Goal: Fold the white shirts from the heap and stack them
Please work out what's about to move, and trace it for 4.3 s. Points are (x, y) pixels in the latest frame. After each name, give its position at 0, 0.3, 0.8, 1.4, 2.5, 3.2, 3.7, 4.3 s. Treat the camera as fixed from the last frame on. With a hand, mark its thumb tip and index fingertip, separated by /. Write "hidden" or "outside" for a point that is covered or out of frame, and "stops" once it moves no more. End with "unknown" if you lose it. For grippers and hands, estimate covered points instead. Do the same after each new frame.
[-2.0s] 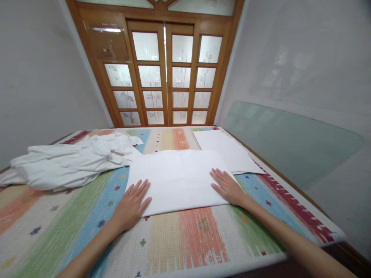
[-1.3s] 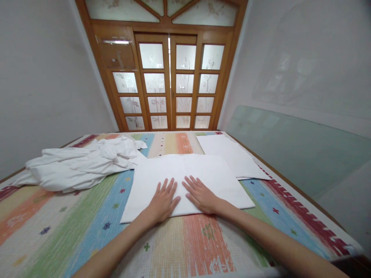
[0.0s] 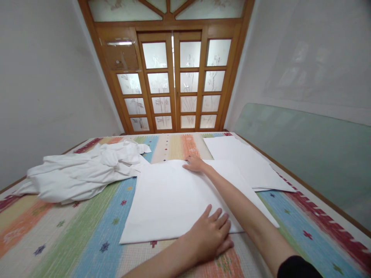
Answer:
folded white shirt: (190, 195) (191, 195) (195, 198) (194, 188) (195, 186) (227, 176) (249, 157) (243, 166)
left hand: (233, 245)/(231, 226) (232, 238)/(229, 231) (220, 251)/(217, 253) (160, 189)/(162, 185) (172, 175)/(167, 160) (196, 165)/(195, 149) (217, 153)/(214, 138) (219, 165)/(215, 161)
right hand: (183, 166)/(185, 162) (184, 166)/(186, 163) (196, 167)/(197, 164) (210, 167)/(213, 168) (212, 168)/(204, 156) (243, 158)/(234, 146) (263, 142)/(256, 132) (255, 157)/(257, 152)

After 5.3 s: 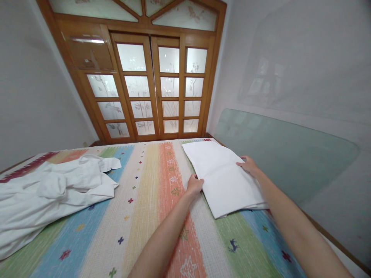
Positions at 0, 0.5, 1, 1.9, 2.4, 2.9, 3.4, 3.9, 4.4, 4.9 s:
folded white shirt: (221, 175) (219, 173) (213, 174) (213, 174) (213, 174) (214, 173) (215, 173) (214, 177) stops
left hand: (204, 181)/(201, 176) (205, 183)/(200, 176) (203, 177)/(197, 164) (227, 232)/(224, 208) (188, 229)/(189, 209) (187, 230)/(189, 211) (187, 230)/(190, 212) (190, 221)/(194, 209) (207, 203)/(204, 195) (218, 210)/(207, 185)
right hand: (236, 163)/(238, 158) (235, 165)/(239, 162) (216, 165)/(214, 157) (223, 173)/(224, 167) (215, 174)/(221, 173) unknown

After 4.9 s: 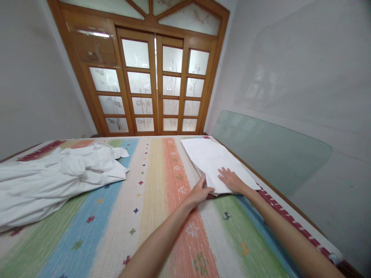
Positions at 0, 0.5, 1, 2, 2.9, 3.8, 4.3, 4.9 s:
folded white shirt: (213, 162) (214, 170) stops
crumpled white long-sleeved shirt: (58, 178) (58, 178) (58, 178) (48, 180) (65, 179) (94, 179) (117, 176) (147, 180)
left hand: (216, 190)/(207, 173) (213, 196)/(214, 180) (215, 199)/(210, 187) (89, 173)/(78, 160) (179, 185)/(184, 186) (116, 168)/(115, 157) (98, 171)/(94, 171) (116, 192)/(111, 192)
right hand: (218, 176)/(217, 170) (220, 179)/(217, 171) (210, 175)/(211, 168) (192, 173)/(193, 165) (183, 166)/(179, 170) (163, 215)/(165, 211) (191, 150)/(192, 152) (230, 141)/(231, 141)

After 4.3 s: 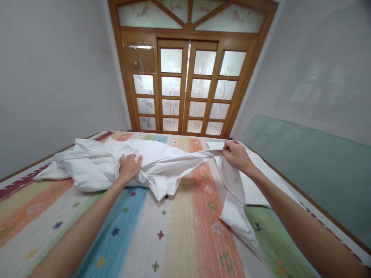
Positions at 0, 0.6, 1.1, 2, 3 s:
crumpled white long-sleeved shirt: (148, 166) (171, 174) (172, 182) (172, 192) (178, 203)
left hand: (140, 157)/(136, 157) (154, 176)/(150, 176) (160, 194)/(168, 183) (202, 210)/(198, 204) (174, 154)/(170, 155)
right hand: (223, 151)/(224, 153) (268, 147)/(270, 147) (239, 173)/(236, 169) (195, 165)/(191, 158) unknown

